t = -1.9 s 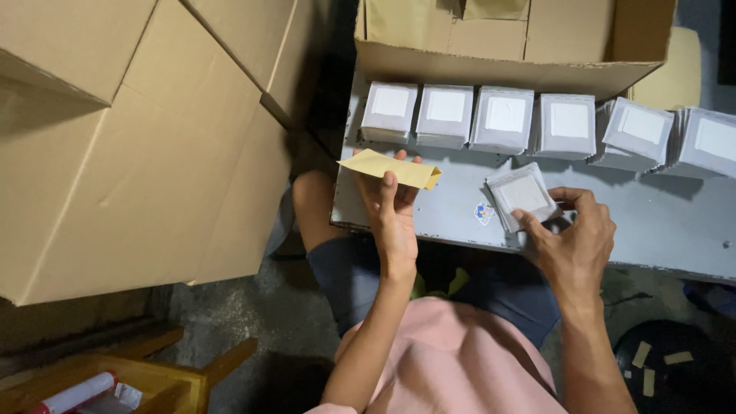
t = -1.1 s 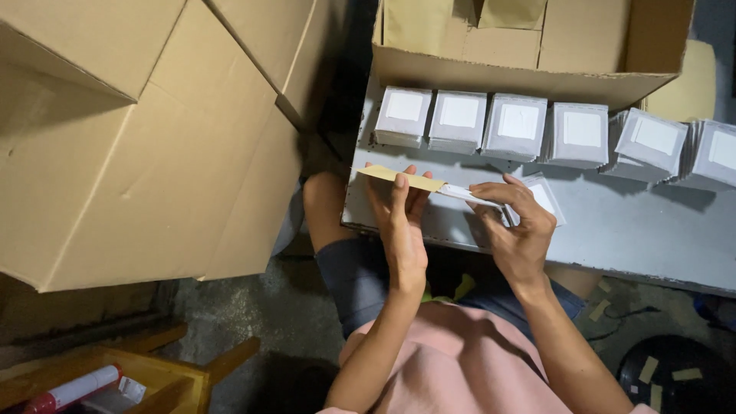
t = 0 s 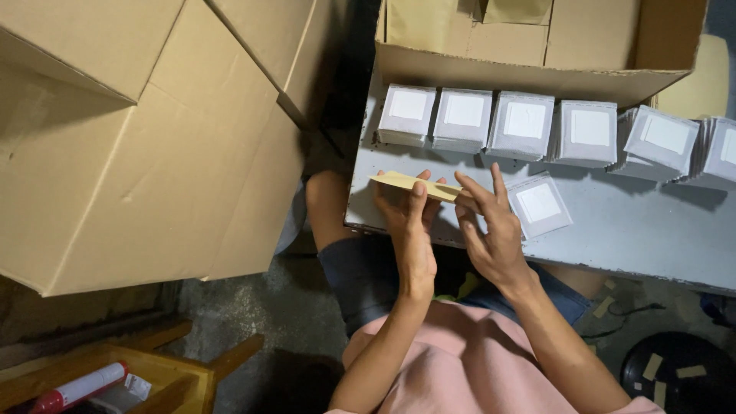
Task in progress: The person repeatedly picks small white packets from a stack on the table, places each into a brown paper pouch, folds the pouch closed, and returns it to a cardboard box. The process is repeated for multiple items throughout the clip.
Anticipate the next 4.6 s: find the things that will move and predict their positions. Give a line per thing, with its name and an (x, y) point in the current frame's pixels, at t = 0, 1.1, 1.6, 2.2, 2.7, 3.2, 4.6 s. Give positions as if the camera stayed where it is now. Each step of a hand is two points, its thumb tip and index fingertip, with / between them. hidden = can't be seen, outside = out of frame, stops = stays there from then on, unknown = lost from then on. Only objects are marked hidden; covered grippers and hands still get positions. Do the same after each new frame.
brown paper pouch: (419, 186) (493, 136) (520, 124) outside outside outside outside
left hand: (421, 181)/(379, 173) (451, 177)/(445, 178) (476, 150)/(465, 128) outside (495, 6)/(503, 3) (491, 0)/outside (409, 174)/(415, 161)
right hand: (464, 208)/(458, 176) (519, 136)/(514, 124) (535, 109)/(521, 102) outside outside outside (667, 108)/outside

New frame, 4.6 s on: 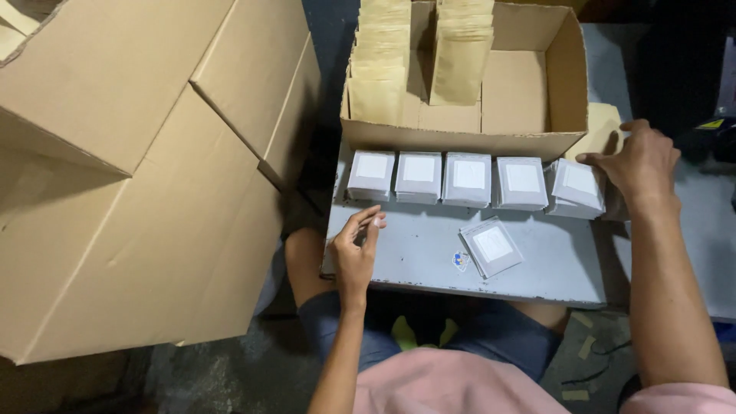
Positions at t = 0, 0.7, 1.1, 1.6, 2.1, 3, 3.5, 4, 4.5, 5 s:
brown paper pouch: (600, 133) (630, 122) (422, 247) (388, 226) (398, 248) (385, 230) (385, 221) (385, 223) (391, 233) (384, 238)
left hand: (374, 220)/(378, 209) (367, 223)/(372, 214) (388, 238)/(385, 215) (362, 220)/(363, 222) (381, 233)/(379, 233) (362, 225)/(353, 215) (357, 219)/(346, 216) (356, 217)/(344, 214) (371, 226)/(366, 222) (379, 237)/(368, 230)
right hand: (580, 158)/(627, 126) (652, 140)/(666, 139) (428, 233)/(430, 217) (433, 227)/(433, 205) (419, 240)/(428, 215) (423, 237)/(440, 216) (422, 232)/(435, 211) (413, 238)/(425, 217) (412, 236)/(422, 236) (416, 250)/(413, 246)

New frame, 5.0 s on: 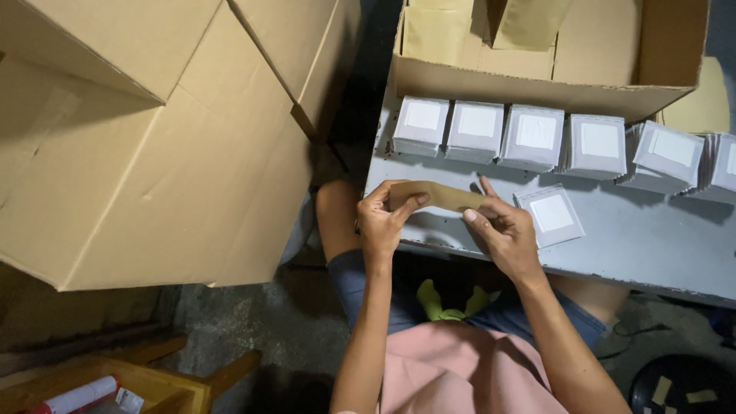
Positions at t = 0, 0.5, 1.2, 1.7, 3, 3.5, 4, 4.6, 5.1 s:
brown paper pouch: (438, 197) (446, 199) (459, 200) (479, 187) (469, 193) (475, 188) (480, 181) (410, 183) (405, 179)
left hand: (431, 195)/(420, 187) (407, 190)/(417, 195) (422, 190)/(424, 177) (431, 196)/(428, 188) (419, 184)/(423, 177) (432, 190)/(426, 174) (419, 181)/(405, 157) (419, 187)/(368, 164) (410, 184)/(365, 168)
right hand: (468, 213)/(465, 208) (475, 201)/(463, 199) (502, 194)/(485, 199) (531, 195)/(509, 193) (501, 206)/(495, 206) (502, 201)/(499, 201) (498, 207)/(507, 189) (474, 213)/(471, 204) (542, 227)/(593, 199)

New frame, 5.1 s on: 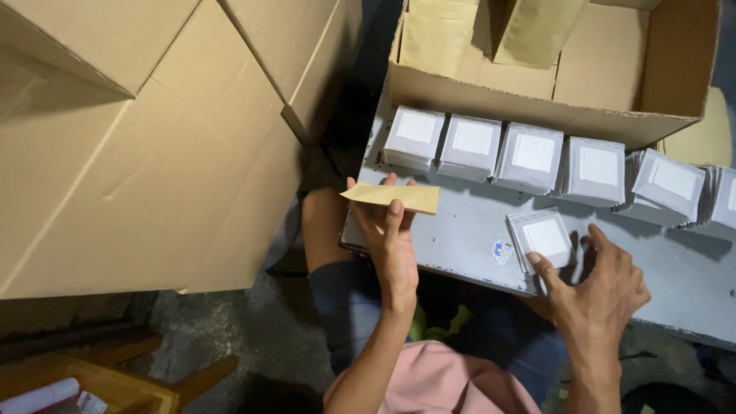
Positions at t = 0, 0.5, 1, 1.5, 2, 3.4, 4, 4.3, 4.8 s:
brown paper pouch: (392, 197) (394, 196) (393, 200) (404, 205) (414, 211) (430, 215) (469, 239) (468, 246) (448, 231)
small white packet: (544, 239) (550, 241) (477, 222) (472, 227) (473, 231) hidden hidden hidden hidden
left hand: (396, 203)/(351, 181) (396, 204)/(352, 180) (396, 202)/(350, 181) (414, 210)/(357, 180) (430, 221)/(365, 183) (421, 215)/(401, 182) (469, 225)/(455, 227) (455, 225)/(442, 240) (419, 205)/(420, 228)
right hand: (535, 257)/(590, 229) (549, 252)/(593, 226) (464, 225)/(480, 220) (468, 234)/(469, 230) (472, 236)/(472, 231) (456, 243)/(484, 203) (491, 214)/(484, 227) (470, 220)/(472, 229) (467, 223)/(465, 226)

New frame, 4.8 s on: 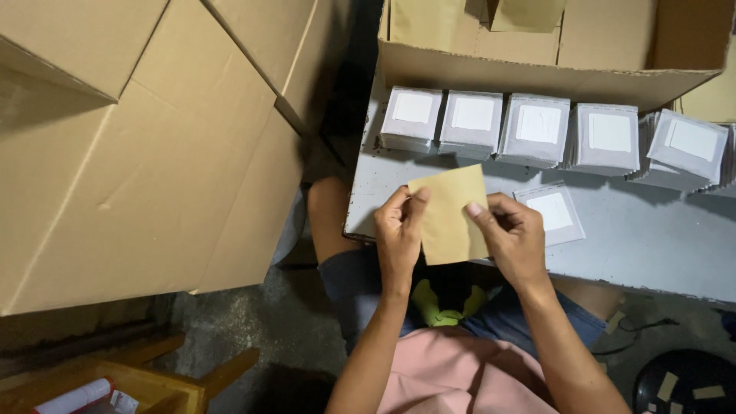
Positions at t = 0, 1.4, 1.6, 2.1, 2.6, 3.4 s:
brown paper pouch: (452, 215) (560, 173) (675, 111) outside outside outside
left hand: (419, 191)/(422, 214) (466, 232)/(461, 216) (477, 204)/(477, 189) (532, 2)/outside outside outside
right hand: (471, 205)/(470, 209) (563, 168)/(569, 174) (648, 90)/(658, 66) (584, 6)/outside outside outside

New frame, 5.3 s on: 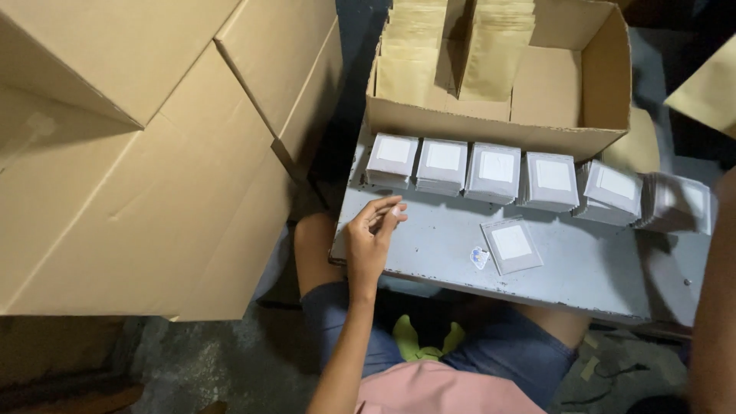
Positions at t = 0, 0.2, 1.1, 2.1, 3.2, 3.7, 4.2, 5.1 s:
brown paper pouch: hidden (612, 140) (423, 212) (429, 237) (417, 209) (415, 211) (417, 211) (425, 218)
left hand: (398, 207)/(402, 199) (400, 206)/(403, 199) (390, 210)/(392, 218) (426, 246)/(420, 225) (382, 208)/(381, 211) (377, 206)/(378, 213) (379, 206)/(380, 211) (381, 210)/(387, 216)

